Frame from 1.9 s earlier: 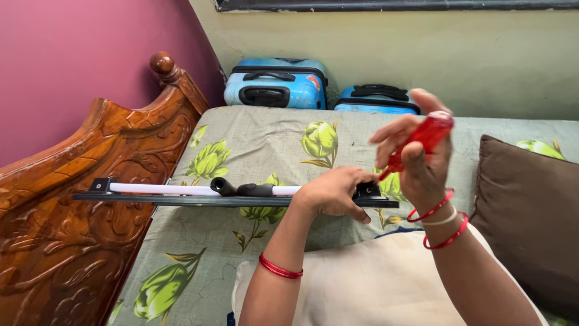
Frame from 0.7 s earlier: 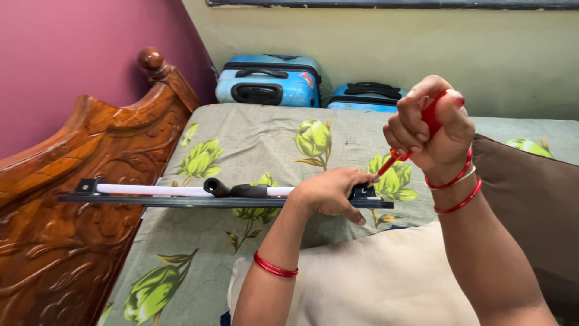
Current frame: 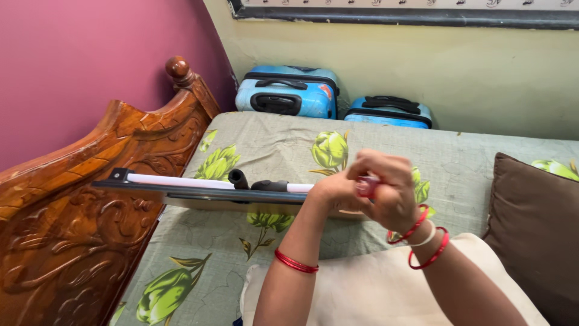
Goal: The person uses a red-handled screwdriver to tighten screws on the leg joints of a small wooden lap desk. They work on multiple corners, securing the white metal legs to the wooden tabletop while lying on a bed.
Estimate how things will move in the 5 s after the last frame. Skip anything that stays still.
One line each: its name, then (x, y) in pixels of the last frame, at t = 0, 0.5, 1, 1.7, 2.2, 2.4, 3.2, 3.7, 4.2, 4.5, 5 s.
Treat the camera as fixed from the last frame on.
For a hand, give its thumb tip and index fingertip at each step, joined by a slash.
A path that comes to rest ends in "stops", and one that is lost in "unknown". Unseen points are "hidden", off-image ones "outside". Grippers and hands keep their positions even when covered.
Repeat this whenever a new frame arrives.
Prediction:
red-handled screwdriver: (366, 187) (438, 156) (423, 177) (430, 138) (408, 169) (406, 166) (404, 173) (395, 169) (403, 166) (404, 167) (418, 177)
wooden lap desk with white legs: (246, 197) (237, 198) (238, 196) (238, 197) (232, 195) (232, 194) (238, 195) (237, 197) (239, 197) (238, 197) (234, 199)
left hand: (375, 208)/(377, 187) (370, 221)/(381, 166) (371, 220)/(384, 172) (372, 221)/(383, 178) (368, 219)/(375, 189) (368, 218)/(373, 190) (365, 215)/(375, 179) (362, 212)/(372, 172) (363, 212)/(374, 172) (364, 212)/(374, 170) (363, 214)/(372, 167)
right hand: (346, 189)/(355, 178) (520, 134)/(440, 153) (478, 169)/(411, 172) (468, 92)/(421, 123) (426, 136)/(405, 138) (413, 129)/(403, 143) (389, 157)/(413, 145) (399, 162)/(408, 155) (394, 149)/(409, 139) (396, 154)/(401, 122) (411, 176)/(406, 141)

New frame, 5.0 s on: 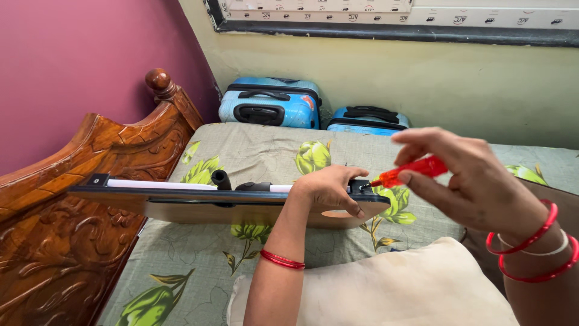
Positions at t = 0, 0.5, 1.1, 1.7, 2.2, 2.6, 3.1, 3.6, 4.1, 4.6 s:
red-handled screwdriver: (405, 174) (399, 175) (400, 171) (404, 165) (404, 166) (407, 160) (386, 161) (380, 164) (386, 165) (391, 164)
right hand: (399, 173)/(394, 140) (390, 162)/(409, 138) (397, 165)/(404, 143) (404, 158)/(412, 128) (402, 167)/(401, 137) (401, 147)/(426, 131) (391, 152)/(394, 134) (380, 164)/(380, 143) (385, 156)/(383, 129) (379, 154)/(395, 132)

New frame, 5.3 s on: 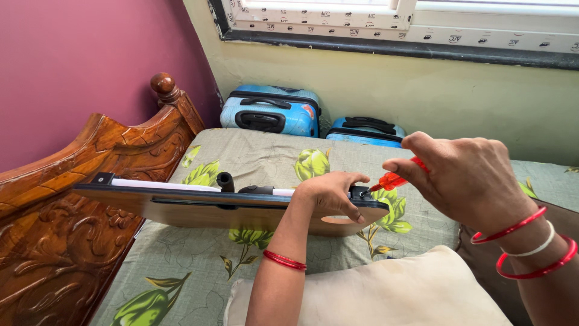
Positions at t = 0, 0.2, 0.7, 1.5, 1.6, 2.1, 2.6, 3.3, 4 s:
right hand: (389, 168)/(410, 151) (392, 173)/(406, 156) (391, 194)/(387, 166) (401, 181)/(401, 161) (400, 188)/(394, 170) (400, 160)/(423, 145) (402, 179)/(411, 157) (405, 165)/(403, 148) (414, 174)/(416, 152)

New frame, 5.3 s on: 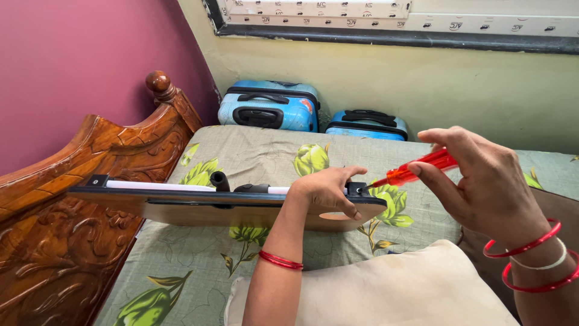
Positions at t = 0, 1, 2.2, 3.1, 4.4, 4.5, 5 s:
red-handled screwdriver: (411, 170) (409, 177) (409, 183) (416, 186) (412, 177) (413, 178) (415, 184)
right hand: (413, 169)/(422, 137) (408, 170)/(419, 150) (405, 177)/(415, 158) (413, 180)/(428, 156) (416, 177)/(425, 145) (415, 181)/(424, 146) (419, 189)/(420, 149)

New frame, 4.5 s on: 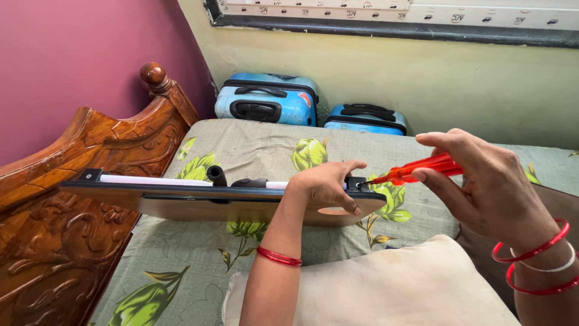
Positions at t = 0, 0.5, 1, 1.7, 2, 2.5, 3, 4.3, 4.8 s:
red-handled screwdriver: (413, 172) (415, 178) (413, 178) (418, 175) (417, 176) (415, 179) (414, 180) (415, 180) (418, 184)
right hand: (415, 175)/(424, 139) (420, 183)/(420, 143) (415, 169)/(430, 142) (424, 183)/(432, 133) (423, 172)/(429, 141) (418, 178)/(431, 142) (414, 179)/(423, 148) (420, 176)/(436, 150) (415, 195)/(420, 160)

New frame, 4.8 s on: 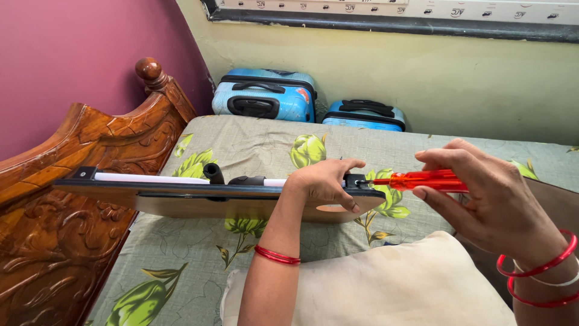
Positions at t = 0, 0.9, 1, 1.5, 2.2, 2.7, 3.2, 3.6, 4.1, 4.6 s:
red-handled screwdriver: (419, 181) (422, 183) (423, 186) (423, 185) (421, 186) (418, 183) (441, 184) (450, 183) (412, 193) (431, 162)
right hand: (416, 192)/(421, 156) (425, 194)/(428, 158) (424, 198)/(423, 164) (425, 189)/(427, 154) (425, 182)/(431, 149) (417, 200)/(415, 164) (447, 176)/(456, 150) (437, 162)/(439, 153) (400, 159)/(403, 140) (444, 126)/(444, 123)

